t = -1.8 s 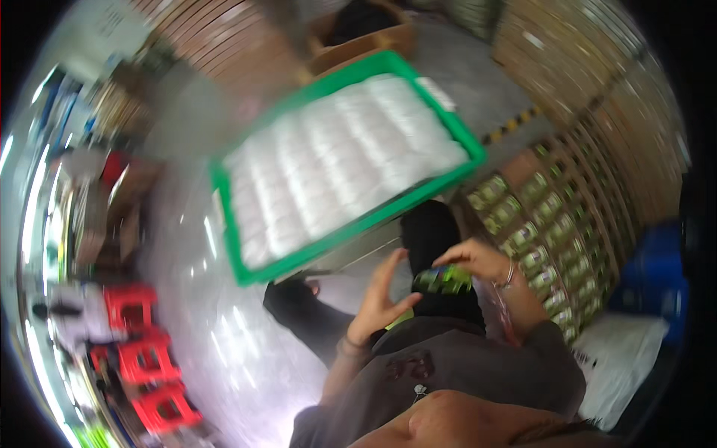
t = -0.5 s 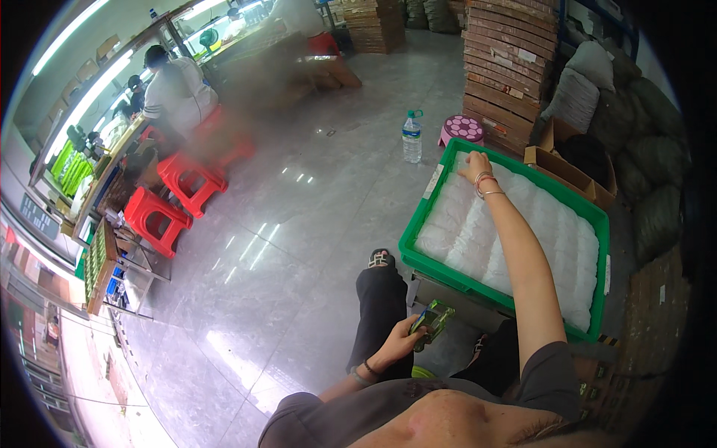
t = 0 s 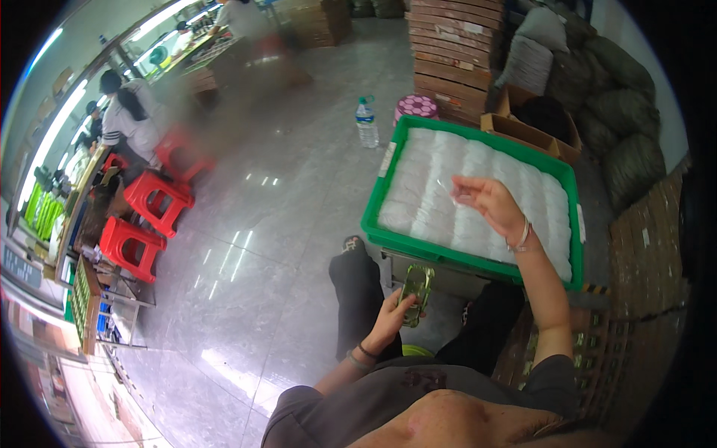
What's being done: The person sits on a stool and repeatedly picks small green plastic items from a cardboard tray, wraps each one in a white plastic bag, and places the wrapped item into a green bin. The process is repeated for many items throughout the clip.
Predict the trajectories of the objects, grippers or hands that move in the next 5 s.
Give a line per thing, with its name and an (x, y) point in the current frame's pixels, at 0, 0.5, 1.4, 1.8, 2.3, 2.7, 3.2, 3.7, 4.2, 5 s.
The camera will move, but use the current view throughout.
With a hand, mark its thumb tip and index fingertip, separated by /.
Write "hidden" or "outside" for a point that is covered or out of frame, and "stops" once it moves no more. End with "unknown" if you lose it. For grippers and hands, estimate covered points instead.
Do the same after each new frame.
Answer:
green toy car shell: (416, 295) (454, 298) (457, 302) (458, 302) (454, 304) (462, 298) (474, 304) (478, 297) (564, 338) (577, 319)
clear plastic windshield: (451, 188) (479, 286) (456, 293) (456, 291) hidden hidden hidden hidden hidden hidden
left hand: (412, 296)/(419, 293) (432, 287)/(453, 301) (433, 291)/(450, 300) (438, 292)/(451, 295) (446, 296)/(446, 295) (450, 293)/(451, 293) (458, 299)/(457, 302) (460, 297)/(458, 301) (461, 319)/(461, 317) (459, 316)/(458, 314)
right hand: (465, 199)/(453, 181) (478, 283)/(482, 273) (460, 289)/(463, 281) (463, 288)/(464, 279) (455, 294)/(458, 284) (459, 295)/(462, 291) (468, 300)/(469, 301) (469, 303)/(473, 299) (558, 340)/(553, 341) (609, 308)/(616, 307)

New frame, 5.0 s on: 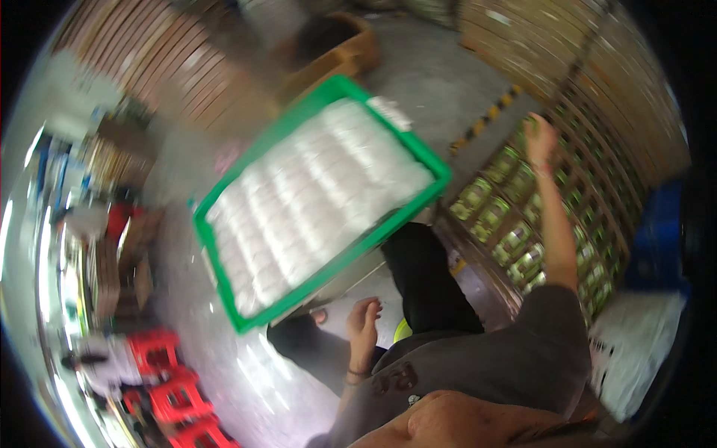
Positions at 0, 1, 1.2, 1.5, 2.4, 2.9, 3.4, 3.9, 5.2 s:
green toy car shell: (530, 130) (334, 327) (334, 327) (332, 325) (333, 311) (339, 309) (339, 301) (349, 293) (529, 136)
clear plastic windshield: hidden hidden (217, 203) (214, 215) (311, 318) (320, 310) hidden hidden hidden
left hand: (374, 305)/(376, 300) (314, 336)/(325, 318) (310, 338)/(330, 320) (309, 336)/(332, 318) (307, 318)/(334, 300) (314, 316)/(337, 301) (327, 305)/(335, 307) (344, 297)/(351, 295) (379, 297)/(383, 292)
right hand: (525, 121)/(532, 113) (223, 202)/(221, 189) (218, 204)/(212, 193) (217, 220)/(209, 216) (318, 308)/(304, 305) (323, 303)/(314, 297) (334, 305)/(328, 289) (352, 296)/(359, 291) (543, 145)/(549, 134)

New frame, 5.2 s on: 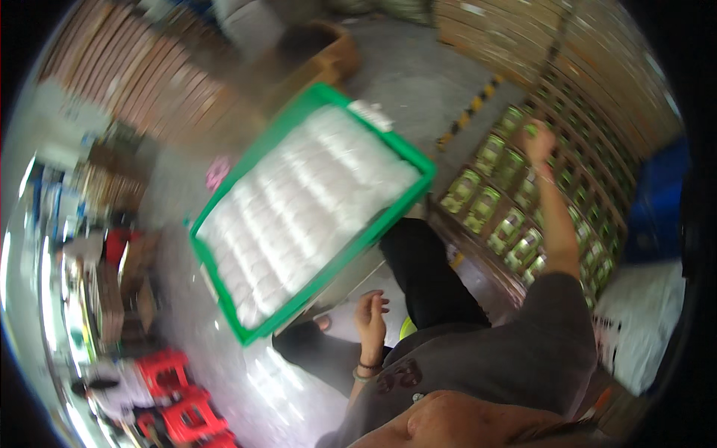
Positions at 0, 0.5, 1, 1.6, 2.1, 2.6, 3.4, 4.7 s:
green toy car shell: (530, 132) (353, 325) (286, 355) (233, 360) (389, 323) (430, 305) (415, 303) (370, 305)
thin white packing sheet: (303, 209) (303, 209) (303, 206) (283, 238) (467, 244) hidden hidden hidden
left hand: (377, 298)/(381, 293) (358, 324)/(344, 289) (317, 331)/(322, 316) (243, 335)/(249, 303) (362, 305)/(395, 268) (406, 287)/(429, 268) (394, 292)/(406, 280) (345, 308)/(376, 299)
right hand: (525, 129)/(530, 118) (375, 283)/(362, 273) (320, 212)/(319, 201) (278, 282)/(279, 278) (512, 246)/(493, 232) unknown

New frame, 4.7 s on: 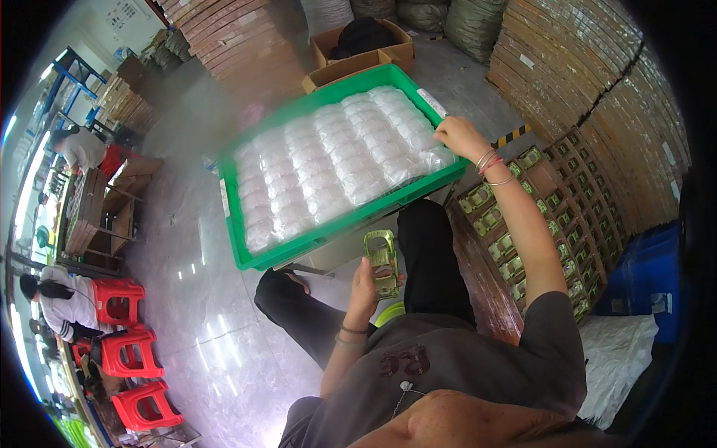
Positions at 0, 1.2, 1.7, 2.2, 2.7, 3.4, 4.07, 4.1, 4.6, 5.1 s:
green toy car shell: (382, 263) (391, 254) (387, 254) (390, 245) (412, 239) (544, 177) stops
green toy car shell: (555, 199) (555, 199) (555, 199) (555, 199) (555, 199) (555, 199) (553, 196) (558, 196) (438, 244) (393, 247)
clear plastic windshield: (435, 143) (386, 242) hidden hidden hidden hidden hidden hidden hidden hidden
left hand: (361, 256)/(389, 260) (365, 244)/(394, 246) (379, 247)/(383, 249) (382, 245)/(385, 247) (415, 239)/(416, 241) (408, 258)/(411, 256) (403, 259)/(405, 256) (400, 260)/(402, 257) (430, 251)/(432, 240) (383, 248)/(397, 247)
right hand: (433, 136)/(444, 137) (390, 230)/(386, 225) (388, 240)/(380, 227) (392, 241)/(397, 243) (421, 244)/(425, 243) (547, 193)/(547, 201) (548, 198)/(556, 191) (550, 194)/(558, 186) (437, 234)/(432, 222) (424, 134)/(428, 135)

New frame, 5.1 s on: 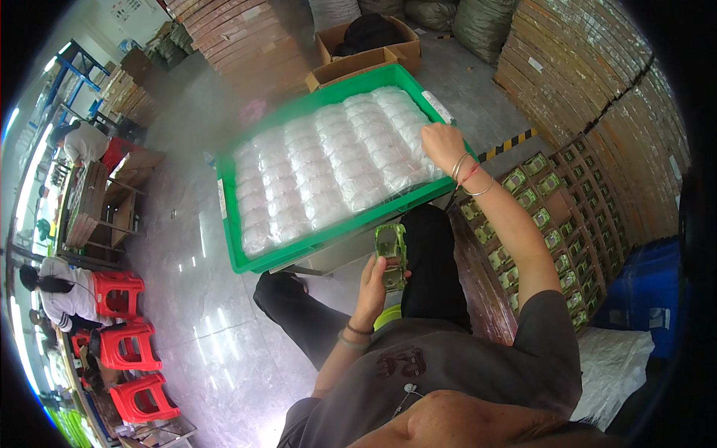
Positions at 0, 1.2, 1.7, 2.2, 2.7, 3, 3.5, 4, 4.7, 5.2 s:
green toy car shell: (391, 256) (390, 257) (384, 259) (391, 251) (492, 236) (553, 208) (560, 203) stops
green toy car shell: (566, 227) (566, 227) (566, 227) (566, 227) (566, 227) (566, 227) (574, 225) (428, 264) (379, 259) (386, 257)
clear plastic windshield: (426, 143) (388, 245) hidden hidden hidden hidden hidden hidden hidden hidden
clear plastic windshield: hidden hidden hidden hidden hidden hidden hidden hidden (403, 119) (386, 245)
left hand: (380, 256)/(395, 254) (372, 255)/(397, 254) (381, 253)/(385, 257) (386, 249)/(388, 253) (407, 265)/(407, 259) (393, 268)/(396, 263) (397, 270)/(400, 267) (413, 259)/(424, 249) (359, 257)/(384, 256) (366, 257)/(393, 256)
right hand: (427, 139)/(432, 140) (393, 237)/(388, 228) (390, 250)/(389, 236) (393, 246)/(401, 249) (490, 244)/(488, 248) (554, 213)/(552, 216) (570, 225)/(579, 220) (431, 248)/(422, 237) (403, 113)/(401, 107) (393, 241)/(393, 235)

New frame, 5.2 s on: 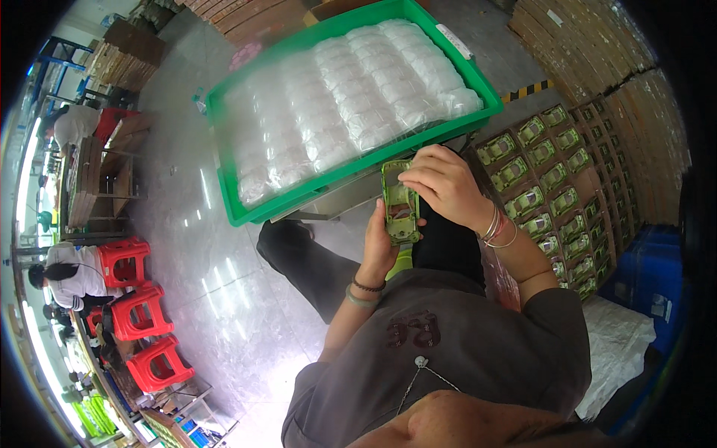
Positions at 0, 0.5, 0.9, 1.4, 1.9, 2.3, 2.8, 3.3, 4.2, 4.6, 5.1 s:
green toy car shell: (400, 202) (404, 204) (404, 213) (409, 198) (425, 190) (541, 198) (590, 185) stops
green toy car shell: (592, 207) (592, 207) (592, 207) (592, 207) (592, 207) (592, 207) (592, 208) (544, 195) (407, 215) (401, 216) (399, 211)
left hand: (377, 200)/(407, 201) (379, 199)/(409, 200) (399, 202)/(403, 199) (398, 198)/(399, 198) (410, 192)/(413, 191) (426, 211)/(427, 204) (410, 211)/(413, 209) (447, 214)/(440, 187) (402, 212)/(410, 212) (396, 214)/(406, 213) (384, 207)/(406, 211)
right hand: (408, 184)/(408, 178) (403, 182)/(404, 175) (407, 197)/(400, 186) (407, 194)/(415, 196) (419, 195)/(424, 190) (532, 205)/(528, 206) (577, 202)/(582, 208) (539, 180)/(539, 168) (460, 82)/(459, 73) (459, 86)/(454, 77) (448, 74)/(446, 64)

